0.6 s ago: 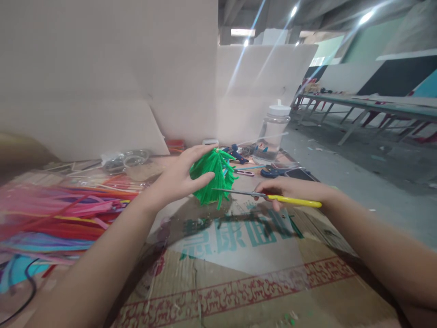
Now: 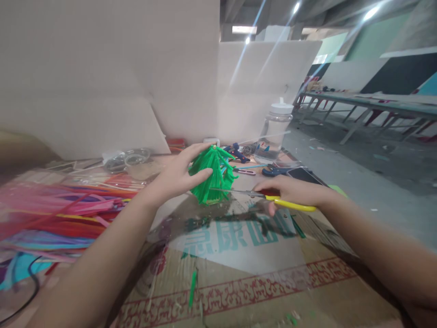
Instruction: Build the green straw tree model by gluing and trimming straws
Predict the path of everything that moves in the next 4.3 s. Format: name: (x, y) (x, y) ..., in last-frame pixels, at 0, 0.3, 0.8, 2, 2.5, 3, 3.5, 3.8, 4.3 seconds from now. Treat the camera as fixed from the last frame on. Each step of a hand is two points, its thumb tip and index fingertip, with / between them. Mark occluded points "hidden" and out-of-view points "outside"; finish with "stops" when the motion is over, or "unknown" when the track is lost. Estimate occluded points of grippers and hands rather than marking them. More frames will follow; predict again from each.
scissors with red and yellow handles: (266, 197) (262, 210) hidden (251, 210) stops
left hand: (212, 171)/(213, 144) (206, 165)/(207, 142) (208, 167)/(208, 141) (215, 185)/(214, 140) (218, 186)/(218, 141) (216, 181)/(219, 141) (217, 186)/(221, 141) (217, 187)/(219, 141) (190, 149)/(196, 150)
right hand: (266, 211)/(258, 206) (265, 220)/(250, 208) unknown

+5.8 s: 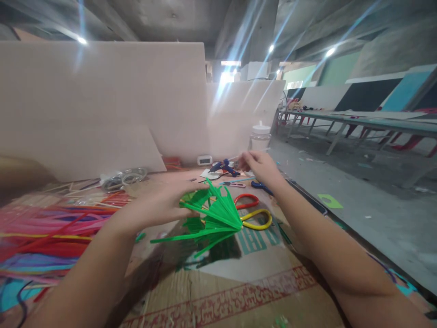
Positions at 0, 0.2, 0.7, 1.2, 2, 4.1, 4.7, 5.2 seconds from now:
green pipe-cleaner model on wooden sticks: (212, 217) (211, 216) (207, 217) (202, 223) (198, 185) (172, 151) (188, 166) (196, 185)
left hand: (198, 211)/(210, 187) (195, 205)/(211, 185) (189, 212)/(206, 187) (203, 188)/(203, 191) (181, 167)/(182, 173) (149, 158)/(158, 168) unknown
right hand: (239, 156)/(234, 166) (228, 176)/(219, 176) (219, 203)/(212, 196) (215, 205)/(208, 201) (211, 183)/(213, 184) (188, 197)/(196, 184) (206, 179)/(206, 185) (212, 194)/(210, 196)

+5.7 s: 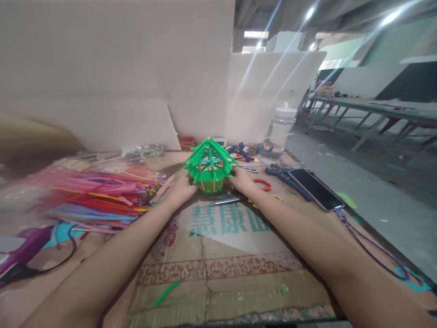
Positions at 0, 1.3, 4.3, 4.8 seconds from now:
green pipe-cleaner model on wooden sticks: (210, 167) (221, 133) (209, 168) (216, 165)
left hand: (203, 180)/(205, 175) (205, 162)/(201, 158) unknown
right hand: (227, 177)/(225, 178) (234, 146)/(237, 149) (226, 174)/(218, 171) (223, 168)/(223, 163)

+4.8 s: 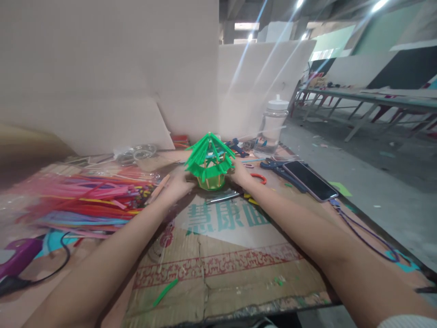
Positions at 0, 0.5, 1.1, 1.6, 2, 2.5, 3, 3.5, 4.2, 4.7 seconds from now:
right hand: (218, 165)/(218, 160) (226, 171)/(223, 169) (238, 171)/(236, 172) (238, 184)/(241, 188) (237, 188)/(239, 189) (229, 199)/(232, 201) (149, 199)/(147, 202) (132, 186)/(131, 186) (137, 193)/(137, 194) (137, 196)/(136, 197)

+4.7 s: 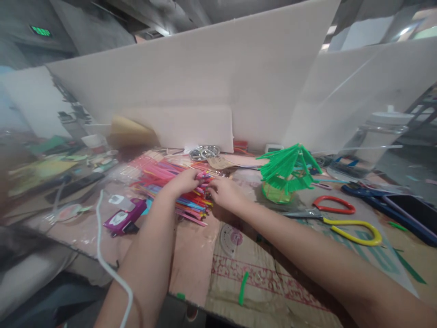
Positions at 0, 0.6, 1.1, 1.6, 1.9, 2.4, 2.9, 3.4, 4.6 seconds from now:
green pipe cleaner: hidden hidden hidden (242, 200) (309, 216) (288, 214) (288, 215) (395, 190) (344, 202)
green pipe cleaner: hidden hidden hidden hidden hidden hidden (218, 188) (334, 181) (327, 151)
right hand: (210, 189)/(208, 190) (209, 193)/(207, 190) (209, 188)/(208, 190) (286, 172)/(288, 176) (349, 180)/(342, 177) (218, 190)/(215, 185) (224, 192)/(223, 191) outside (347, 160)/(333, 140)

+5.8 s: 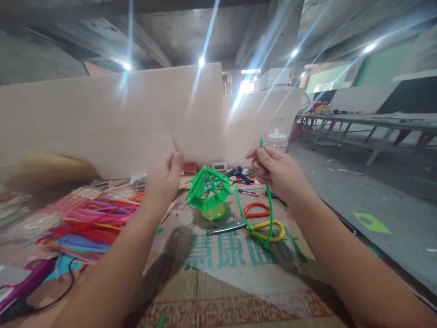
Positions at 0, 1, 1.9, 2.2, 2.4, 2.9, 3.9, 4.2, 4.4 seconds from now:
green pipe cleaner: (270, 196) (258, 195) (242, 222) (281, 226) (264, 234) (263, 240) (256, 245) (258, 215) (245, 206)
left hand: (181, 154)/(182, 168) (169, 166)/(167, 176) (201, 177)/(204, 168) (211, 184)/(210, 167) (209, 185)/(208, 168) (208, 186)/(209, 172) (207, 187)/(205, 169) (206, 185)/(204, 171) (207, 180)/(205, 171)
right hand: (254, 148)/(248, 158) (246, 155)/(251, 164) (229, 173)/(233, 178) (242, 172)/(247, 177) (237, 186)/(242, 191) (248, 181)/(249, 184) (237, 204)/(241, 206) (241, 182)/(244, 181) (232, 174)/(234, 163)

